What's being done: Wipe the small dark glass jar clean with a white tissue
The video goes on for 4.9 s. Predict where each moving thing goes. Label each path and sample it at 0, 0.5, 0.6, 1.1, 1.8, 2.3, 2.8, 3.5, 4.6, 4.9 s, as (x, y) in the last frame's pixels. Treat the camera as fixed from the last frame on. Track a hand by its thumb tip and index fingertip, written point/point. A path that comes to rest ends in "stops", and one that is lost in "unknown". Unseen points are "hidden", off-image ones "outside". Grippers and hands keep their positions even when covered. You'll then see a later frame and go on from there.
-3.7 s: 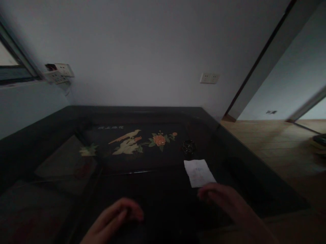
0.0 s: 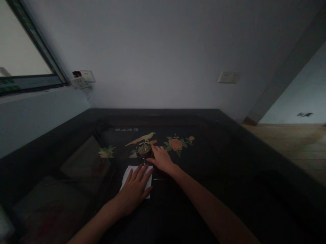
left hand: (150, 186)/(153, 171) (146, 186)/(150, 170) (145, 185)/(150, 169) (174, 204)/(177, 209) (185, 217)/(179, 220) (186, 217)/(188, 225) (188, 214)/(192, 223) stops
right hand: (146, 159)/(150, 146) (148, 158)/(150, 148) (151, 160)/(151, 150) (190, 198)/(194, 204) (187, 199)/(192, 212) stops

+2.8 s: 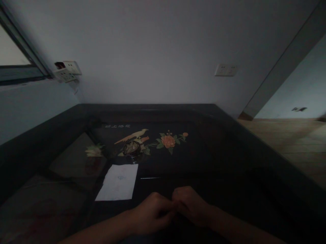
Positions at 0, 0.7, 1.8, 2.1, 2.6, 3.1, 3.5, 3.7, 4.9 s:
white tissue: (118, 182) (118, 182) (118, 182) (118, 182) (118, 182) (118, 182) (118, 182) (118, 182) (133, 182)
left hand: (174, 216)/(178, 225) (174, 216)/(178, 224) (172, 215)/(179, 224) (171, 216)/(177, 225) (172, 215)/(177, 224) (172, 215)/(175, 225) (173, 213)/(173, 223) (157, 179)/(155, 190) (134, 178)/(131, 177)
right hand: (175, 205)/(176, 214) (174, 205)/(177, 213) (173, 205)/(177, 213) (173, 205)/(177, 213) (173, 205)/(178, 213) (173, 203)/(180, 210) (172, 194)/(180, 204) (171, 190)/(178, 201) (134, 159)/(140, 143)

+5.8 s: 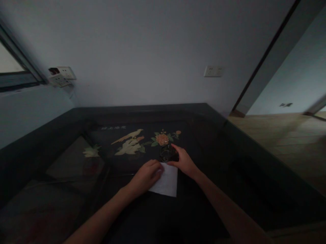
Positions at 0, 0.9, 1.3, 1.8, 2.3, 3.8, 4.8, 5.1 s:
small dark glass jar: (169, 154) (168, 153) (160, 157) (152, 156) (156, 157) (152, 156) hidden hidden
white tissue: (165, 180) (162, 180) (162, 180) (162, 180) (164, 178) (156, 154) (154, 159) (156, 158)
left hand: (161, 172)/(164, 173) (155, 158)/(155, 153) (152, 155)/(156, 148) (146, 153)/(149, 147) (147, 153)/(155, 150) (147, 153)/(155, 147) (149, 154)/(155, 150) (150, 156)/(155, 149)
right hand: (168, 163)/(170, 144) (166, 161)/(170, 143) (158, 169)/(162, 146) (165, 172)/(165, 158) (169, 175)/(168, 168) (167, 162)/(158, 158) (164, 167)/(152, 161) (162, 168)/(152, 160)

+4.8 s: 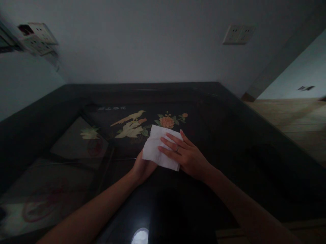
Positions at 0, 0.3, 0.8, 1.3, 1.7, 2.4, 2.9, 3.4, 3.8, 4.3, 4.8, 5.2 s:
white tissue: (162, 147) (165, 146) (172, 149) (173, 150) (173, 150) (166, 155) (174, 154) (174, 154) (165, 153) (177, 151) (166, 156) (171, 156)
left hand: (155, 139)/(161, 134) (156, 141)/(161, 134) (159, 142)/(164, 137) (160, 142)/(162, 136) (161, 145)/(163, 135) (157, 138)/(167, 141) (158, 141)/(167, 139) (156, 142)/(160, 133) (158, 141)/(161, 133) (159, 141)/(163, 135) (155, 139)/(161, 137) (155, 141)/(159, 135)
right hand: (172, 154)/(159, 147) (170, 156)/(158, 146) (167, 157)/(163, 150) (163, 160)/(161, 148) (168, 153)/(162, 145) (165, 160)/(158, 153) (164, 161)/(163, 152) (177, 144)/(171, 144) (163, 158)/(158, 156) (165, 162)/(164, 148) (162, 152)/(158, 157) (169, 146)/(168, 144)

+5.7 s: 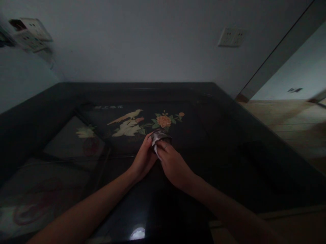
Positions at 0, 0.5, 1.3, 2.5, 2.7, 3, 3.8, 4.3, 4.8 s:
small dark glass jar: (161, 140) (161, 140) (150, 110) (151, 101) (151, 102) (156, 104) (154, 104) (152, 101) (157, 106)
white tissue: (158, 148) (171, 147) (157, 124) (161, 118) (158, 119) (153, 116) (160, 119) (158, 118) (159, 113)
left hand: (153, 137)/(158, 133) (154, 136)/(159, 134) (135, 109)/(144, 105) (134, 95)/(150, 97) (131, 97)/(144, 97) (135, 92)/(153, 94) (138, 95)/(151, 98) (136, 96)/(147, 96) (146, 97)/(153, 102)
right hand: (158, 154)/(149, 148) (160, 156)/(157, 144) (148, 125)/(143, 119) (157, 114)/(146, 102) (153, 120)/(140, 105) (158, 130)/(143, 126) (159, 119)/(144, 108) (156, 118)/(142, 114) (157, 126)/(151, 115)

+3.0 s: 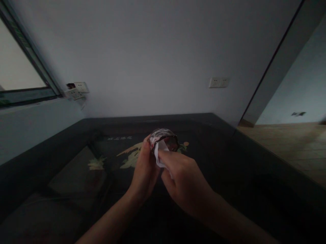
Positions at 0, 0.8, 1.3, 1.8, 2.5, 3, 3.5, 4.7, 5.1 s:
white tissue: (161, 153) (167, 155) (165, 155) (165, 147) (171, 155) (161, 153) (167, 147) (166, 148) (170, 149)
left hand: (148, 136)/(160, 133) (150, 137)/(159, 136) (149, 138)/(156, 134) (156, 137)/(160, 138) (153, 139)/(157, 135) (150, 136)/(158, 134) (157, 138)/(162, 138) (153, 139)/(159, 137) (157, 140)/(162, 139)
right hand: (165, 166)/(153, 161) (166, 156)/(154, 146) (164, 155)/(152, 152) (164, 160)/(159, 150) (171, 150)/(167, 141) (165, 160)/(154, 158) (164, 159)/(158, 153) (164, 163)/(155, 158) (163, 162)/(158, 157)

